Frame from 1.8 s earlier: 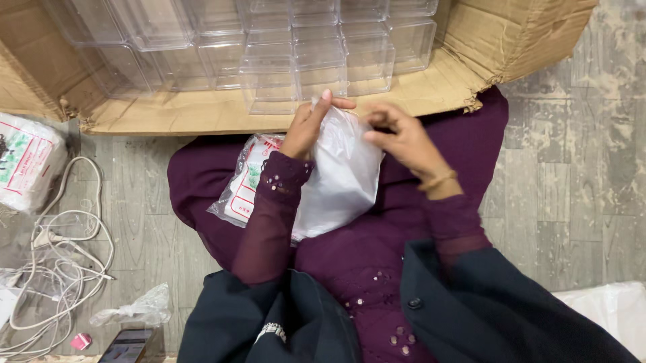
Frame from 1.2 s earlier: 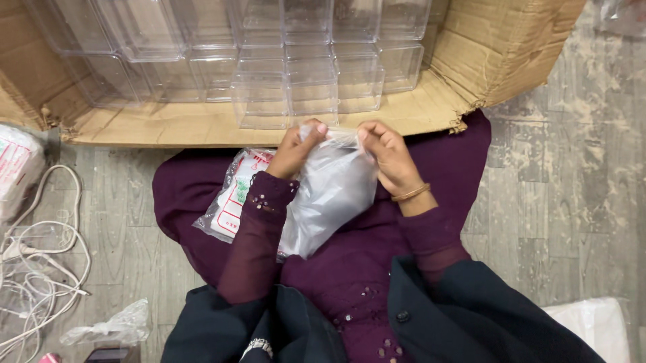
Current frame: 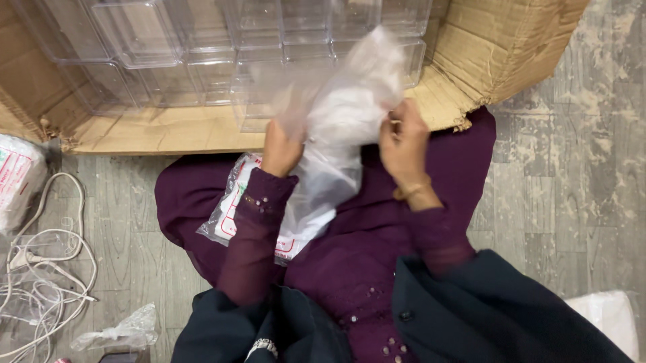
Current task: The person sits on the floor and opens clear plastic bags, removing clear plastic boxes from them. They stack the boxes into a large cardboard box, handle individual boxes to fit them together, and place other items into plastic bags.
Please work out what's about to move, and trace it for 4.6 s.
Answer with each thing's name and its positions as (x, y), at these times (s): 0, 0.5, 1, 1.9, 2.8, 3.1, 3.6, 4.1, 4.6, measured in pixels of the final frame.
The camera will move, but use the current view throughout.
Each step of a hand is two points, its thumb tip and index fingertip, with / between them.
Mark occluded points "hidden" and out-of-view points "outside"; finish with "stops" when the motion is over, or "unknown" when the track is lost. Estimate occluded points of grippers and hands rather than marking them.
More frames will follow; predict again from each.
bunch of clear plastic bags: (321, 182) (340, 193) (352, 191) (345, 191) (318, 190) (299, 185) (320, 199) (336, 200) (354, 189)
clear plastic bag: (355, 96) (382, 176) (534, 183) hidden hidden hidden hidden hidden hidden
clear plastic bag: hidden hidden hidden hidden hidden (306, 139) (339, 169) (356, 196) (516, 209)
left hand: (304, 121)/(312, 106) (352, 118)/(351, 116) (362, 132)/(372, 125) (346, 129)/(352, 133) (278, 135)/(289, 134) (258, 120)/(246, 117) (298, 131)/(304, 124) (330, 124)/(333, 126) (360, 132)/(365, 130)
right hand: (388, 120)/(388, 116) (404, 133)/(374, 141) (569, 182)/(550, 179) (375, 141)/(371, 136) (317, 127)/(316, 145) (310, 91)/(305, 89) (371, 119)/(367, 110) (375, 134)/(350, 142) (550, 190)/(539, 204)

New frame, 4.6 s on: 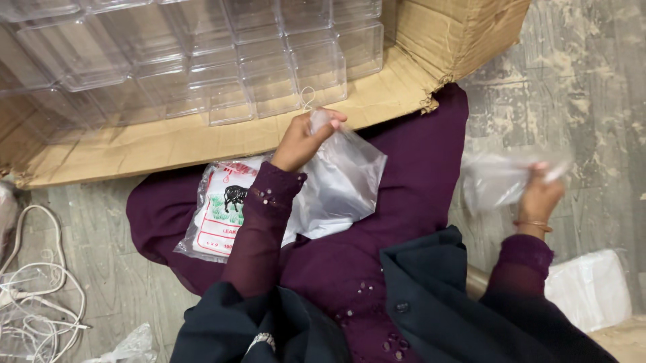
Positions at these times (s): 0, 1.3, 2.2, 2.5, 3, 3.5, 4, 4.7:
bunch of clear plastic bags: (338, 182) (329, 173) (334, 199) (347, 191) (343, 176) (335, 174) (333, 181) (310, 171)
clear plastic bag: hidden (355, 136) (379, 153) (374, 182) (483, 137) hidden hidden hidden
left hand: (336, 124)/(342, 121) (313, 89)/(307, 103) (328, 117)/(328, 115) (367, 103)/(367, 105) (341, 103)/(356, 114) (322, 105)/(337, 106) (320, 112)/(320, 116) (262, 103)/(268, 111)
right hand: (536, 158)/(527, 173) (392, 79)/(388, 85) (383, 135)/(381, 124) (386, 145)/(368, 150) (507, 121)/(500, 121) (351, 132)/(353, 118) (342, 127)/(341, 122) (361, 90)/(354, 105)

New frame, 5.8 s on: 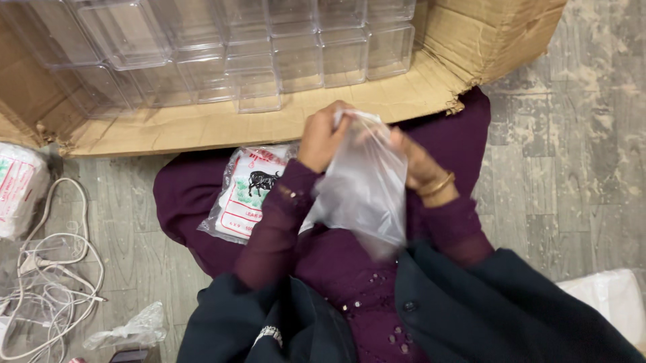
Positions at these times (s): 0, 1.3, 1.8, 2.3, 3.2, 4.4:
bunch of clear plastic bags: (338, 187) (351, 188) (350, 183) (343, 188) (322, 178) (350, 185)
clear plastic bag: hidden hidden hidden hidden (330, 148) (496, 148)
left hand: (349, 113)/(351, 112) (349, 114)/(364, 130) (348, 124)/(349, 122) (334, 129)/(339, 132) (282, 114)/(285, 103) (349, 113)/(354, 114)
right hand: (385, 138)/(363, 139) (466, 115)/(456, 111) (366, 135)/(362, 128) (355, 128)/(355, 124) (357, 101)/(353, 90) (516, 128)/(512, 133)

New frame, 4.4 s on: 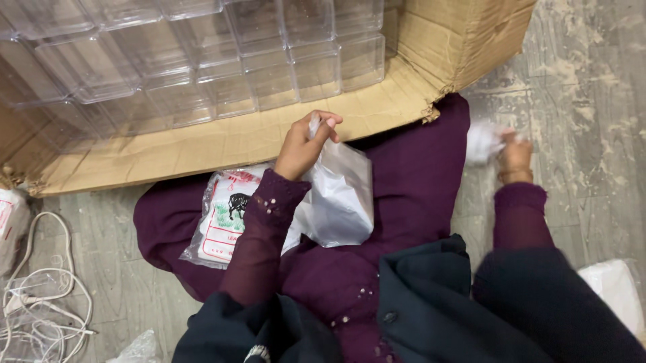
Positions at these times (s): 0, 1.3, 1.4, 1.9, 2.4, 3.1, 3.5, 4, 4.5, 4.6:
bunch of clear plastic bags: (338, 194) (336, 179) (333, 175) (357, 152) (336, 192) (356, 207) (380, 193) (382, 185) (361, 191) (360, 192)
clear plastic bag: hidden hidden hidden (374, 115) (390, 183) (393, 196) (483, 176) hidden hidden hidden
left hand: (331, 122)/(337, 122) (319, 114)/(322, 120) (305, 109)/(316, 117) (344, 86)/(340, 70) (357, 124)/(364, 120) (410, 125)/(412, 118) (393, 131)/(408, 125) (372, 123)/(387, 116) (348, 125)/(356, 117) (345, 126)/(351, 123)
right hand: (502, 123)/(499, 127) (356, 113)/(351, 120) (370, 107)/(366, 127) (395, 58)/(391, 51) (425, 130)/(421, 128) (428, 153)/(413, 138) (505, 153)/(508, 162) (506, 83)/(506, 71) (371, 133)/(368, 129) (369, 130)/(367, 128)

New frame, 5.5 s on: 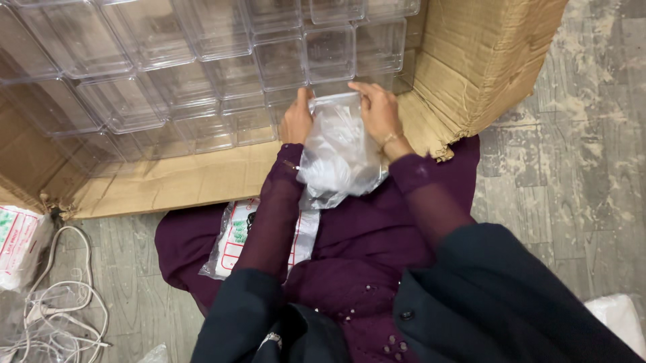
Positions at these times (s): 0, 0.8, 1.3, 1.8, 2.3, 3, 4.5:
bunch of clear plastic bags: (333, 171) (360, 227) (373, 206) (394, 218) (355, 204) (349, 198) (323, 254)
clear plastic bag: (343, 141) (396, 224) (483, 226) hidden hidden hidden hidden
left hand: (316, 101)/(311, 85) (388, 146)/(393, 140) (386, 142)/(397, 137) (421, 171)/(416, 163) (363, 136)/(363, 137) (344, 150)/(347, 152) (324, 167)/(329, 160)
right hand: (366, 97)/(351, 83) (418, 175)/(388, 179) (502, 193)/(500, 202) (485, 147)/(478, 135) (388, 170)/(387, 159) (381, 137)/(377, 137) (387, 159)/(375, 157)

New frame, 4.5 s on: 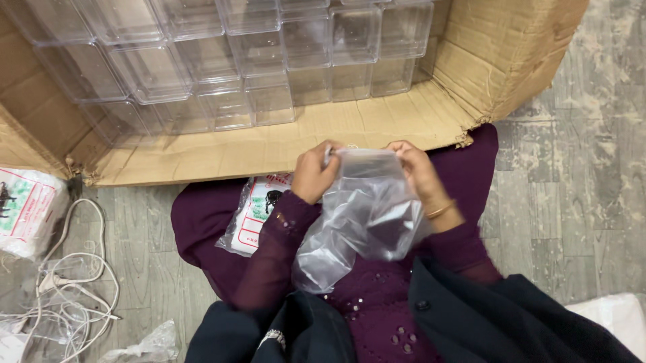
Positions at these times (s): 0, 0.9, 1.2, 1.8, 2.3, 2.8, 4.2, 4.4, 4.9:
bunch of clear plastic bags: (331, 242) (218, 145) (226, 138) (278, 171) (291, 173) (198, 179) (309, 184) (335, 166) (301, 165)
clear plastic bag: (378, 202) (509, 149) hidden hidden hidden hidden hidden hidden hidden
clear plastic box: (354, 35) (354, 35) (354, 35) (363, 40) (346, 97) (314, 101) stops
clear plastic box: (406, 30) (406, 30) (406, 30) (406, 30) (406, 30) (411, 35) (399, 46) (419, 71) (366, 112)
clear plastic box: hidden (123, 124) (123, 124) (123, 124) (123, 124) (129, 122) (138, 119) stops
left hand: (336, 156)/(341, 149) (159, 88)/(166, 96) (164, 72)/(138, 83) (261, 147)/(233, 118) (270, 138)/(265, 125) (152, 140)/(88, 115) (307, 135)/(288, 108) (320, 126)/(304, 100) (275, 135)/(243, 110)
right hand: (399, 151)/(386, 149) (534, 158)/(534, 157) (557, 79)/(563, 76) (361, 60)/(365, 7) (361, 109)/(358, 86) (412, 40)/outside (411, 64)/(428, 26) (430, 92)/(439, 63) (401, 87)/(408, 63)

